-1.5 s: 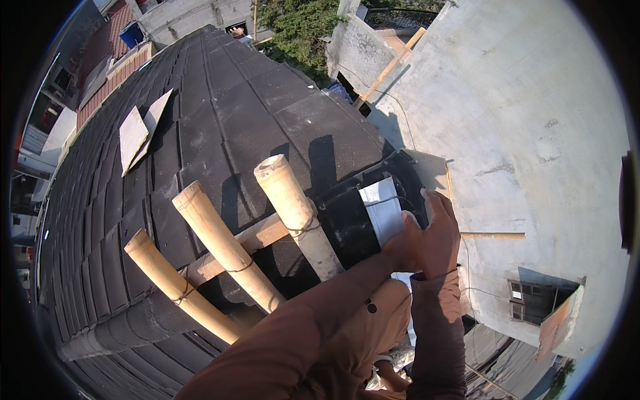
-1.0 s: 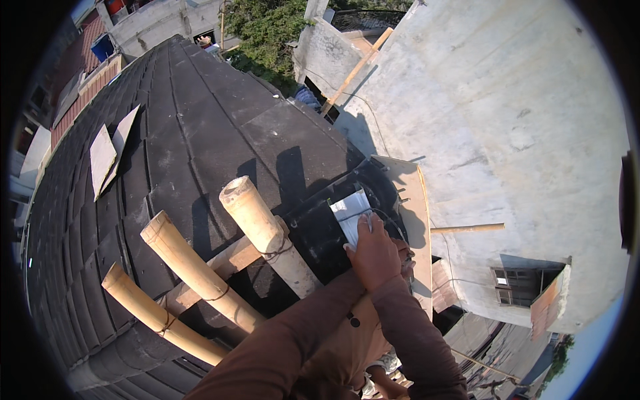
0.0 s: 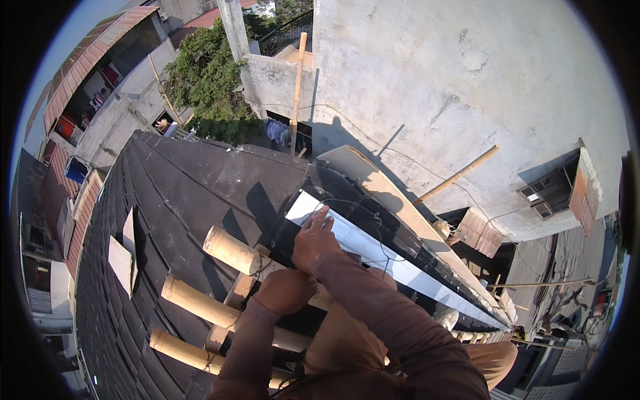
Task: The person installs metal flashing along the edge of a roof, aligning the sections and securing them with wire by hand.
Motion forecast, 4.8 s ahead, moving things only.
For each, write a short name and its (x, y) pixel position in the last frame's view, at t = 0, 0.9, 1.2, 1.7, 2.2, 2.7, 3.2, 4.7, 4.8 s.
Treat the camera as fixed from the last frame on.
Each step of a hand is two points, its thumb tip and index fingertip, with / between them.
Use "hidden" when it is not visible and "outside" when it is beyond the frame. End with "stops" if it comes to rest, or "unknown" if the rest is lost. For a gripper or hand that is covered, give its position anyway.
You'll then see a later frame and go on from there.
long silver metal flashing strip: (385, 260) (383, 259) (380, 256) (378, 255) stops
thin dark tie wire: (372, 214) (310, 178) (312, 176) (311, 181) (317, 186) (307, 182) stops
left hand: (314, 286)/(313, 274) (317, 149)/(315, 151) (317, 151)/(315, 146) (304, 167)/(309, 156) (307, 172)/(323, 167) (301, 162)/(300, 154) (301, 161)/(298, 157) (297, 175)/(299, 177) (296, 177)/(299, 178)
right hand: (305, 244)/(315, 217) (301, 250)/(313, 218) (303, 252)/(314, 219) (303, 255)/(314, 222) (307, 250)/(313, 222) (306, 250)/(313, 222) (303, 260)/(314, 222) stops

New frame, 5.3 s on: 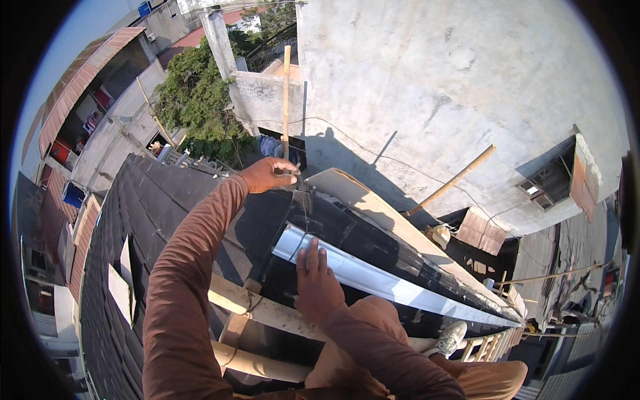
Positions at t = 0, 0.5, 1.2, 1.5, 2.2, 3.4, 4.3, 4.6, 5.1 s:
long silver metal flashing strip: (376, 282) (376, 281) (376, 281) (377, 282) (372, 280) (370, 279) (365, 277) (354, 277) (343, 269)
thin dark tie wire: (305, 202) (275, 202) (290, 204) (298, 197) (296, 209) (296, 206) (295, 199) (308, 204) (310, 181)
left hand: (293, 180)/(296, 174) (250, 165)/(243, 163) (294, 179)/(276, 173) (320, 167)/(305, 158) (292, 184)/(278, 186) (287, 181)/(271, 173) (316, 244)/(290, 237) (318, 246)/(294, 240) (319, 249)/(294, 242)
right hand: (298, 293)/(306, 251) (299, 295)/(306, 250) (297, 281)/(302, 252) (294, 283)/(301, 253) (301, 295)/(307, 251) (318, 278)/(308, 250) (329, 283)/(313, 251) (324, 226)/(315, 216) (312, 179)/(307, 181)

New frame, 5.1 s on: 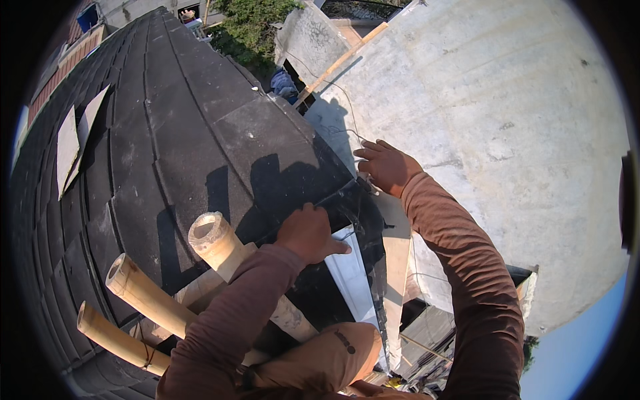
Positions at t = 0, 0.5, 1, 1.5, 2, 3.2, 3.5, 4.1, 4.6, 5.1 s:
thin dark tie wire: (357, 172) (338, 185) (351, 180) (347, 183) (341, 184) (348, 182) (352, 177) (359, 174) (390, 177) (374, 192)
left hand: (345, 252)/(315, 224) (345, 252)/(333, 194) (345, 250)/(331, 203) (345, 250)/(332, 205) (343, 249)/(331, 205) stops
right hand: (371, 178)/(363, 175) (338, 183)/(342, 168) (360, 173)/(362, 164) (360, 162)/(357, 163) (354, 165)/(354, 160) (365, 180)/(364, 178) (371, 182)/(368, 181) (377, 191)/(375, 191) (378, 204)/(375, 201) (383, 207)/(379, 201)

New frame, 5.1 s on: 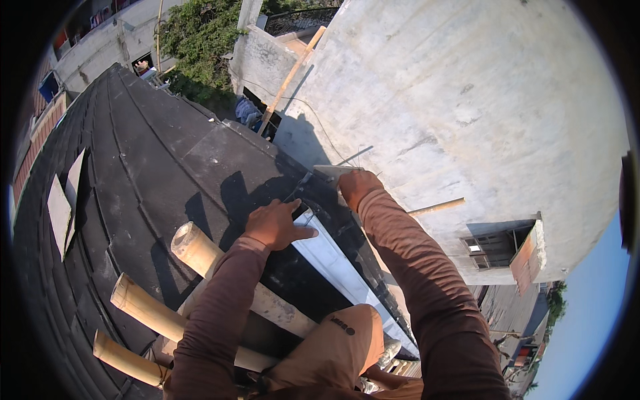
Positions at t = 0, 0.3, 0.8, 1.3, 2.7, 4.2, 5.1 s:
long silver metal flashing strip: (338, 268) (342, 271) (343, 273) (337, 270) (330, 260) (355, 287) (358, 287)
thin dark tie wire: (338, 182) (339, 188) (340, 196) (337, 198) (312, 187) (274, 184) (274, 189)
left hand: (314, 235)/(293, 201) (313, 234)/(292, 200) (312, 233)/(292, 202) (309, 232)/(286, 200) (313, 230)/(287, 206) (281, 172)/(277, 173) (278, 179)/(273, 177)
right hand: (346, 192)/(343, 188) (348, 194)/(347, 194) (347, 208)/(346, 202) (342, 215)/(343, 212) (327, 206)/(334, 206) (309, 268)/(318, 242) (313, 273)/(321, 246)

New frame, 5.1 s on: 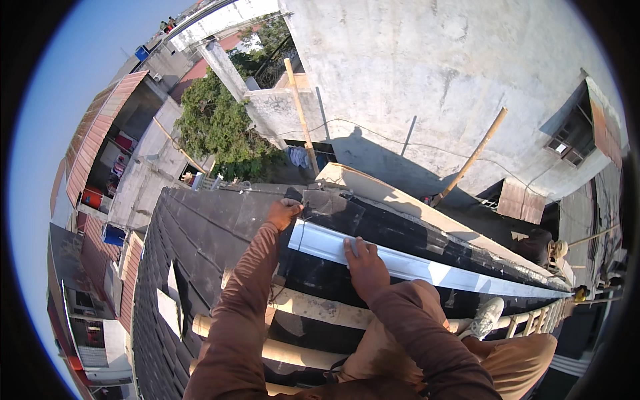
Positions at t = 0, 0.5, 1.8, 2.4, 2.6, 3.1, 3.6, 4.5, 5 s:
long silver metal flashing strip: (398, 264) (396, 265) (411, 265) (442, 277) (441, 281) (420, 270) (334, 245) stops
thin dark tie wire: (305, 215) (307, 213) (303, 212) (292, 212) (295, 213) (295, 217) (307, 207) (318, 204) (316, 204)
left hand: (302, 205)/(301, 206) (305, 207)/(304, 206) (305, 198)/(301, 198) (300, 188)/(299, 191) (303, 187)/(298, 193) (304, 192)/(300, 196) (311, 199)/(307, 201) stops
right hand: (355, 267)/(347, 241) (356, 268)/(349, 241) (352, 266)/(347, 240) (344, 261)/(343, 236) (349, 263)/(345, 236) (350, 265)/(348, 239) (305, 182)/(312, 157) (341, 189)/(342, 185) (330, 196)/(333, 193)

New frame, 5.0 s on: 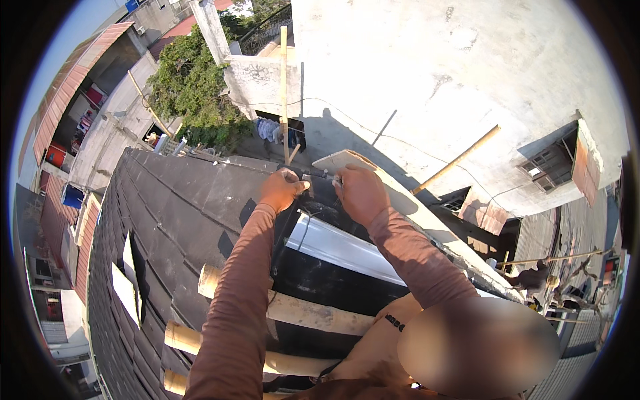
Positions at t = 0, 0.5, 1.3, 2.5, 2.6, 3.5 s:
thin dark tie wire: (312, 192) (305, 217) (307, 210) (304, 190) stops
left hand: (305, 184)/(296, 184) (305, 183)/(300, 186) (298, 190)/(301, 196) (293, 197)/(294, 194) (291, 194)/(292, 191) (305, 179)/(301, 177)
right hand: (336, 186)/(339, 183) (308, 193)/(309, 192) (310, 199)/(310, 193) (288, 200)/(324, 204) (289, 197)/(325, 203) (287, 203)/(324, 202)

